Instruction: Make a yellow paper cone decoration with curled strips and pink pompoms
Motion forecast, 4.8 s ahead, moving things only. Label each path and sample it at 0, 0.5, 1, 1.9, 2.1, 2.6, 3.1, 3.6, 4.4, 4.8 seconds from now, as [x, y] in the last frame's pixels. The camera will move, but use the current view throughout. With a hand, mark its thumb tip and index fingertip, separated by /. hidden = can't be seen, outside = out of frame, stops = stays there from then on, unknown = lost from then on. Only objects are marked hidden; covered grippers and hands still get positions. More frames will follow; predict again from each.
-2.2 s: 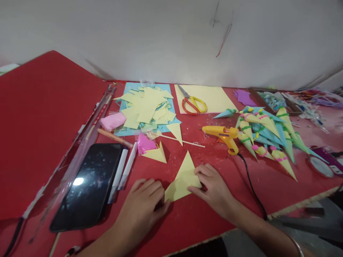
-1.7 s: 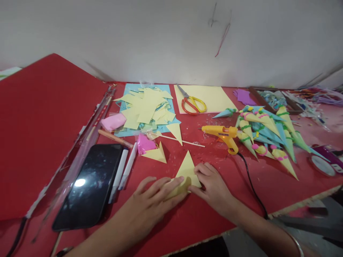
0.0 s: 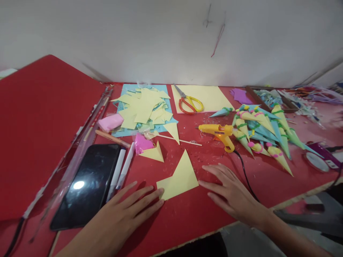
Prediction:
yellow folded paper square: [183, 177] [180, 185] [194, 183] [191, 184] [191, 185] [191, 185] [191, 185] [192, 185] [179, 191] [178, 185]
yellow rectangular paper strip: [165, 188] hidden hidden [200, 179] [200, 178] [202, 176] [207, 175] [215, 171] [184, 150] [140, 103]
left hand: [141, 211]/[166, 205] [146, 210]/[169, 206] [173, 185]/[177, 182] [171, 182]/[182, 165] [171, 183]/[183, 165] [171, 184]/[183, 166] [172, 184]/[183, 166] [171, 184]/[183, 165] [175, 157]/[170, 168] [138, 111]/[135, 108]
right hand: [210, 193]/[199, 183] [192, 186]/[184, 188] [198, 163]/[187, 172] [196, 165]/[190, 167] [199, 164]/[193, 166] [203, 169]/[196, 166] [209, 178]/[204, 167] [220, 177]/[211, 174] [193, 179]/[192, 158] [187, 191]/[180, 166]

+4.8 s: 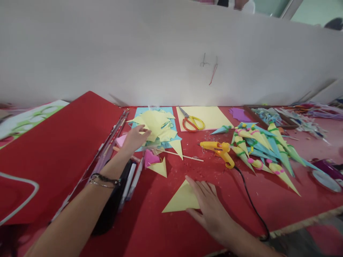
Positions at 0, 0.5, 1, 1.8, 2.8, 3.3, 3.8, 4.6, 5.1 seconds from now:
yellow folded paper square: [183, 198] [185, 206] [186, 210] [182, 211] [179, 196] stops
left hand: [150, 130]/[148, 127] [168, 189]/[188, 186] [174, 216]/[176, 209] [157, 219]/[166, 215] [161, 200]/[157, 215] [155, 202]/[158, 213] [159, 203]/[171, 201] [157, 213]/[176, 193] [155, 211]/[176, 194]
right hand: [191, 206]/[184, 180] [202, 201]/[193, 207] [204, 204]/[197, 208] [202, 211]/[196, 210] [196, 189]/[201, 202] [196, 187]/[200, 200] [196, 187]/[200, 199] [197, 189]/[195, 192] [169, 230]/[161, 217]

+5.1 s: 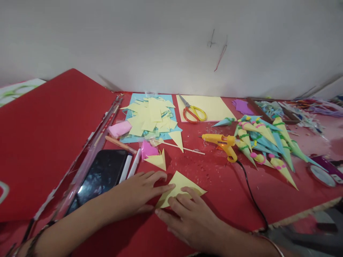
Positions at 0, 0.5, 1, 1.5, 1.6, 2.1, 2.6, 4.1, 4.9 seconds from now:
yellow folded paper square: [180, 189] [178, 190] [180, 191] [180, 190] [180, 191] [175, 188] [180, 190] [168, 197] [173, 167]
left hand: [152, 205]/[175, 188] [152, 206]/[175, 187] [154, 205]/[175, 187] [152, 205]/[175, 187] [152, 205]/[176, 187] [164, 209]/[174, 187] [179, 184]/[172, 194] [158, 189]/[140, 214] [174, 186]/[167, 154]
right hand: [167, 225]/[158, 211] [182, 223]/[176, 207] [210, 209]/[200, 197] [216, 199]/[210, 196] [211, 197]/[206, 192] [197, 189]/[192, 188] [185, 184]/[187, 192] [197, 172]/[197, 180] [175, 176]/[175, 178]

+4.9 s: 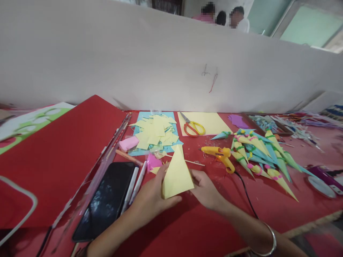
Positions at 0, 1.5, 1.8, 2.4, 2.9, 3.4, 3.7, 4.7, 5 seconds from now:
yellow folded paper square: [177, 176] [170, 173] [170, 171] [173, 172] [176, 177] [176, 179] [176, 190] [173, 197] [173, 200]
left hand: [178, 195]/[172, 165] [174, 185]/[170, 194] [169, 175]/[166, 195] [172, 179]/[171, 196] [173, 185]/[172, 188] [174, 185]/[174, 191] [175, 189]/[176, 190] [173, 191]/[173, 177] [174, 196]/[173, 172]
right hand: [179, 184]/[179, 186] [186, 175]/[184, 183] [185, 173]/[183, 179] [178, 179]/[176, 183] [175, 186]/[170, 182] [175, 187]/[171, 184] [176, 190]/[170, 185] [174, 201]/[164, 191] [171, 204]/[163, 194]

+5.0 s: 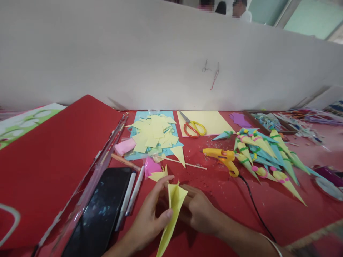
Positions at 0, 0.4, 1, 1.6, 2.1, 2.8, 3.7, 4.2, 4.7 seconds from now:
yellow folded paper square: [173, 210] [172, 212] [172, 200] [172, 189] [172, 185] [170, 180] [174, 186] [176, 191] [177, 193]
right hand: [171, 215]/[163, 203] [172, 214]/[167, 208] [178, 213]/[176, 178] [180, 196]/[183, 202] [183, 189]/[183, 187] [182, 188]/[179, 185] [175, 196]/[172, 195] [175, 198]/[172, 197] [177, 200]/[175, 203]

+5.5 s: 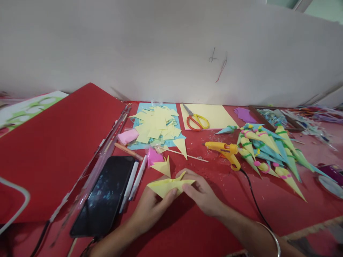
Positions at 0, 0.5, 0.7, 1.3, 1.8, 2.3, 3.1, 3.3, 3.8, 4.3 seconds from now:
yellow folded paper square: [170, 187] [167, 186] [168, 186] [168, 182] [170, 186] [176, 185] [181, 181] [179, 184] [176, 181] [179, 186]
left hand: [175, 189]/[180, 190] [172, 186]/[176, 191] [172, 184]/[173, 192] [171, 182]/[173, 188] [175, 187]/[174, 194] [178, 189]/[172, 199] [169, 184]/[165, 197] [171, 184]/[165, 197] [169, 179]/[171, 174] [173, 183]/[174, 187]
right hand: [180, 186]/[178, 191] [181, 180]/[180, 176] [181, 179]/[180, 180] [181, 176]/[179, 190] [178, 184]/[178, 190] [181, 180]/[183, 189] [183, 177]/[188, 186] [179, 183]/[186, 191] [182, 182]/[182, 175] [184, 186]/[181, 169]

